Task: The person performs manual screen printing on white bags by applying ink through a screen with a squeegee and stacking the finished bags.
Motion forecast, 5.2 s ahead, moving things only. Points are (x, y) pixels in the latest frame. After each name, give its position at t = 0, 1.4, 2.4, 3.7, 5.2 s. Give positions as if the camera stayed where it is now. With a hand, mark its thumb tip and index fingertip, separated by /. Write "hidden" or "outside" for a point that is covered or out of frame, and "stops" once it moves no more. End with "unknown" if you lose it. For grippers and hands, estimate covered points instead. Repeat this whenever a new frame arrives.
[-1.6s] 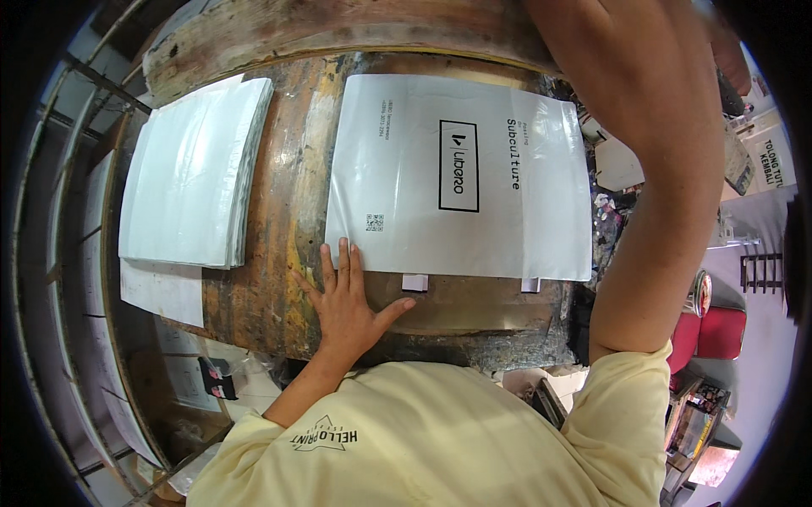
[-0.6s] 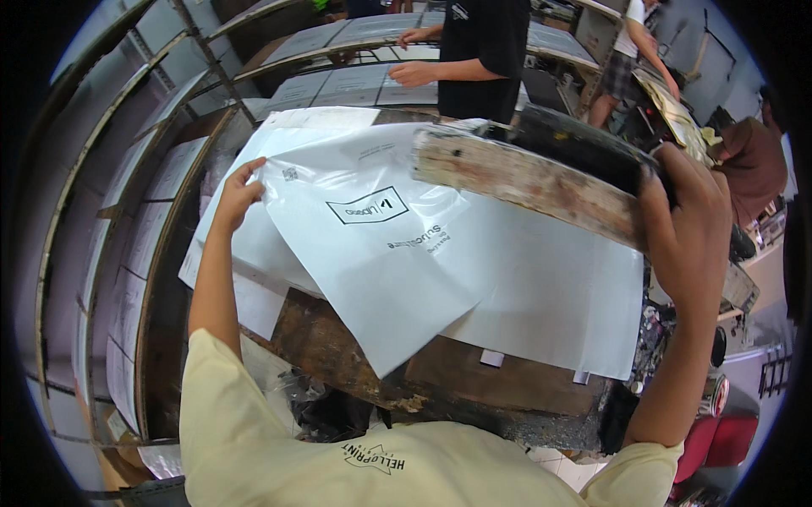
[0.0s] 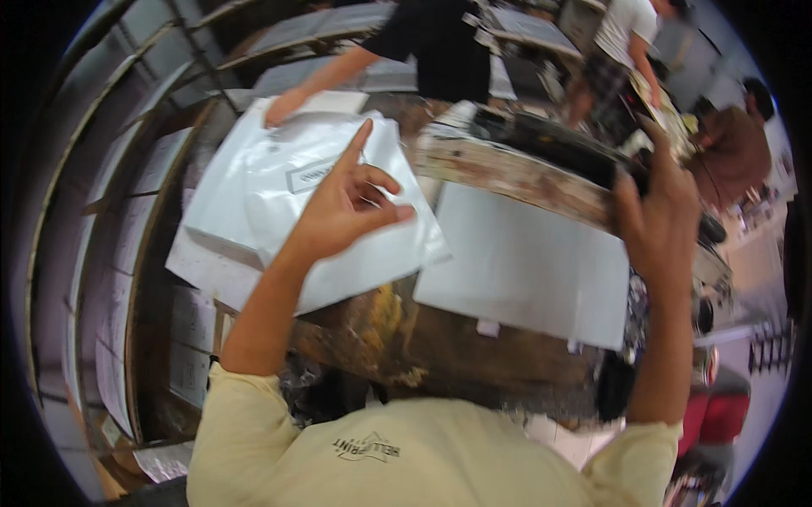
wooden screen printing frame: (533, 177) (526, 236) (535, 241) (570, 157) (538, 248)
black ink-stained squeegee: (590, 155) (544, 161) (532, 312) (617, 131) (537, 319)
white plastic bag: (523, 266) hidden hidden (544, 253) (329, 194)
left hand: (377, 203)/(353, 139) (434, 352)/(398, 287) (442, 320)/(412, 272) (490, 254)/(483, 232) (446, 323)/(420, 272)
right hand: (619, 178)/(641, 128) (527, 162)/(539, 159) (519, 319)/(534, 305) (627, 130)/(635, 134) (530, 320)/(544, 301)

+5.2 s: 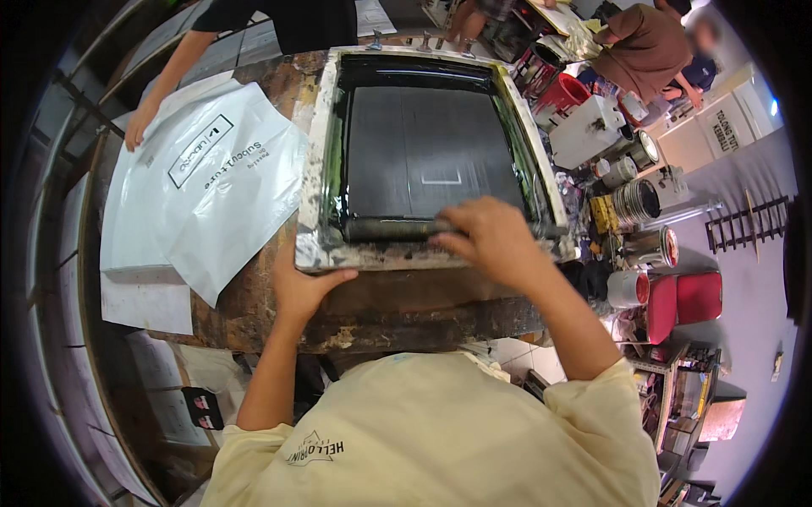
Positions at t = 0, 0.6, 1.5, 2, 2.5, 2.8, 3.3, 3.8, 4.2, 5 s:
wooden screen printing frame: (429, 155) (420, 144) (419, 150) (435, 145) (420, 98) (395, 46) (421, 25) (380, 51) (388, 64) (421, 149)
black ink-stained squeegee: (450, 231) (429, 163) (430, 109) (449, 217) (469, 55) (454, 6) outside (452, 4) (457, 21) (438, 223)
white plastic bag: hidden hidden hidden hidden (436, 156) (436, 156) (428, 149) (271, 184) (218, 159) (218, 159)
left hand: (354, 264)/(314, 220) (353, 294)/(310, 245) (356, 288)/(304, 244) (349, 256)/(306, 217) (385, 260)/(333, 208) (396, 272)/(345, 229) (305, 191)/(297, 164) (145, 183)/(144, 158) (180, 131)/(154, 96) (352, 291)/(315, 249)
right hand: (442, 233)/(453, 210) (416, 179)/(416, 155) (406, 112)/(422, 103) (428, 224)/(449, 205) (463, 52)/(490, 48) outside/(502, 14) outside/(515, 6) (486, 5)/outside (491, 24)/outside (422, 240)/(423, 210)

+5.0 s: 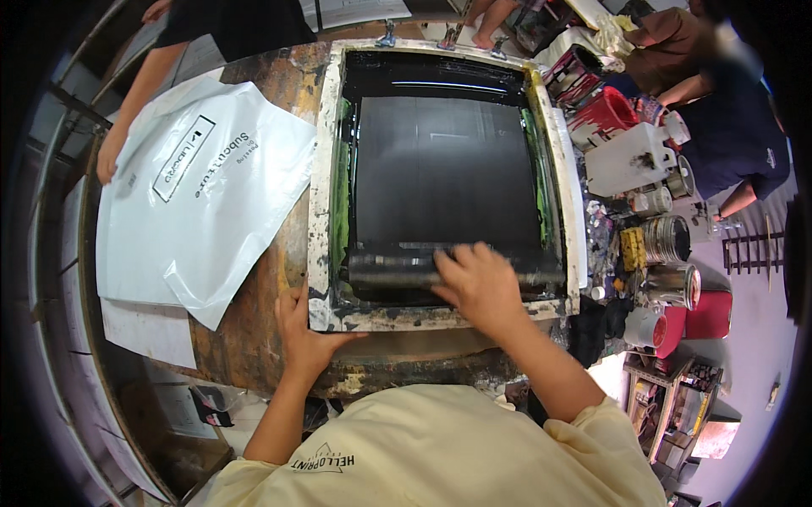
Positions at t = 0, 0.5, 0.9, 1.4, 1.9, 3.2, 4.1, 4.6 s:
wooden screen printing frame: (441, 177) (442, 183) (439, 180) (470, 190) (453, 142) (368, 92) (446, 187) (437, 175)
black ink-stained squeegee: (457, 270) (449, 89) (454, 110) (485, 293) (547, 71) (504, 17) (472, 283) (452, 195)
white plastic bag: (449, 220) (449, 220) (449, 220) (449, 220) (449, 220) (245, 192) (86, 184) (86, 184)
left hand: (360, 334)/(319, 289) (366, 344)/(308, 285) (367, 338)/(304, 286) (350, 304)/(304, 266) (404, 322)/(345, 272) (122, 203)/(123, 176) (362, 319)/(324, 275) (358, 340)/(318, 294)
right hand: (438, 287)/(441, 256) (425, 96)/(438, 84) (427, 118)/(446, 106) (459, 296)/(482, 273) (557, 75)/(580, 60) (593, 44)/(613, 20) (454, 302)/(467, 280) (437, 212)/(439, 185)

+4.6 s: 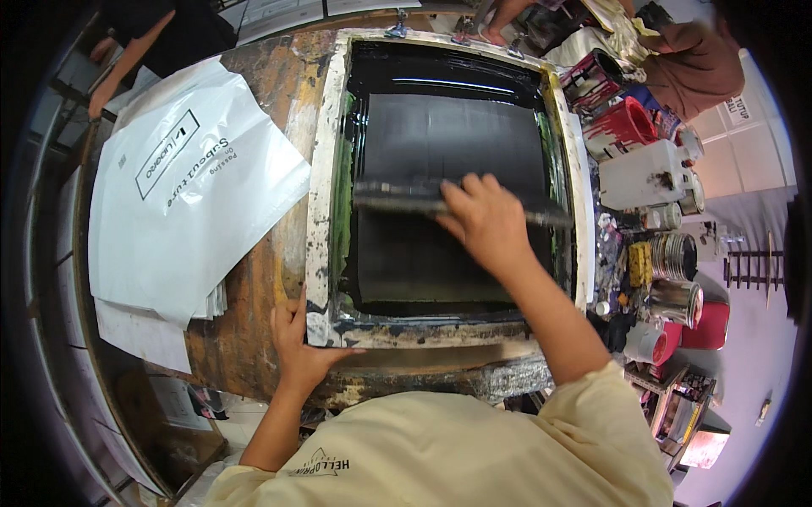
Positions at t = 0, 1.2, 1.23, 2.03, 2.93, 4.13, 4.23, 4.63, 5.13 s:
wooden screen printing frame: (447, 180) (464, 206) (468, 208) (540, 140) (409, 91) (455, 183) (452, 185) stops
black ink-stained squeegee: (462, 203) (475, 314) (474, 312) (680, 67) (588, 32) (462, 293) (461, 241) (460, 95) (466, 151)
white plastic bag: (480, 243) (480, 243) (480, 243) (480, 243) (277, 226) (165, 178) stops
left hand: (356, 349)/(315, 300) (358, 329)/(308, 279) (358, 328)/(308, 277) (408, 334)/(348, 282) (122, 221)/(118, 182) (356, 338)/(321, 300) (355, 342)/(320, 303) (359, 349)/(308, 294) (362, 340)/(306, 290)
right hand: (445, 220)/(448, 191) (444, 319)/(465, 302) (446, 317)/(468, 299) (721, 43)/(708, 106) (656, 75)/(660, 31) (448, 309)/(448, 276) (447, 261)/(448, 230) (432, 98)/(449, 88) (437, 157)/(460, 145)

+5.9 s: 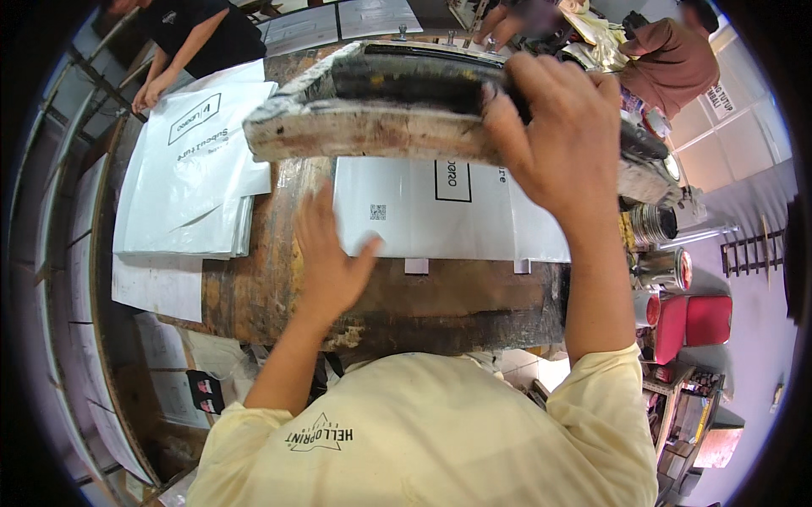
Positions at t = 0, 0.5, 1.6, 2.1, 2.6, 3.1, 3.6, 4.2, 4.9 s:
wooden screen printing frame: (444, 127) (419, 15) (427, 67) (443, 154) (440, 156) (444, 159) (446, 160) (464, 128) (417, 25)
black ink-stained squeegee: (488, 89) outside (499, 34) (465, 247) (451, 171) (452, 83) (463, 175) (496, 168) outside
white plastic bag: (450, 203) (456, 147) (227, 182) (211, 183) stops
white plastic bag: hidden hidden (417, 173) (417, 173) (417, 173) (417, 173) (417, 173) (417, 173) (456, 158)
left hand: (379, 242)/(324, 189) (401, 218)/(377, 187) (165, 138)/(144, 118) (367, 277)/(330, 228) (363, 299)/(324, 253) (366, 299)/(315, 244) (357, 288)/(319, 242) (333, 214)/(284, 175) (404, 224)/(378, 192)
right hand: (482, 96)/(516, 90) outside/(531, 4) (505, 43)/(537, 28) (448, 264)/(454, 238) (439, 185)/(440, 158) (429, 85)/(443, 79) (433, 181)/(451, 170) (467, 172)/(498, 151) outside/(537, 14)

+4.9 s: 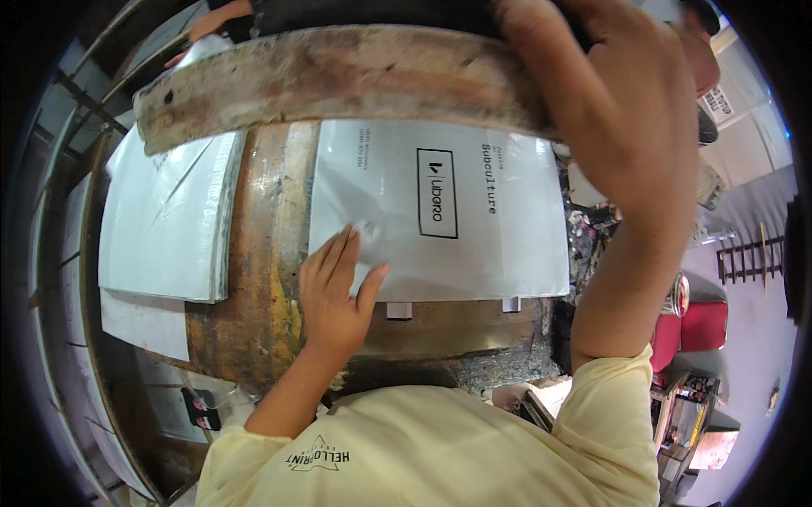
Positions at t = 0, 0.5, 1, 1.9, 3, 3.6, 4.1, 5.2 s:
wooden screen printing frame: (368, 76) (354, 104) (372, 144) (428, 190) (425, 187) (432, 199) (402, 176) (369, 111)
black ink-stained squeegee: (463, 13) (431, 24) (474, 82) (444, 300) (436, 110) (451, 293) (467, 123) (463, 35)
white plastic bag: (438, 205) (346, 214) (225, 245) (178, 235) stops
white plastic bag: hidden (432, 237) (432, 237) (432, 237) (432, 237) (432, 237) (432, 237) (284, 227)
left hand: (383, 273)/(354, 238) (195, 226)/(189, 202) (130, 196)/(131, 166) (347, 325)/(306, 280) (353, 335)/(295, 290) (345, 313)/(290, 272) (386, 320)/(330, 272) (139, 207)/(141, 184)
right hand: outside/(547, 46) (541, 46)/(561, 11) (535, 93)/(559, 64) (429, 318)/(436, 293) (412, 115)/(428, 106) (432, 302)/(453, 282) (478, 135)/(522, 123) (532, 58)/(558, 38)

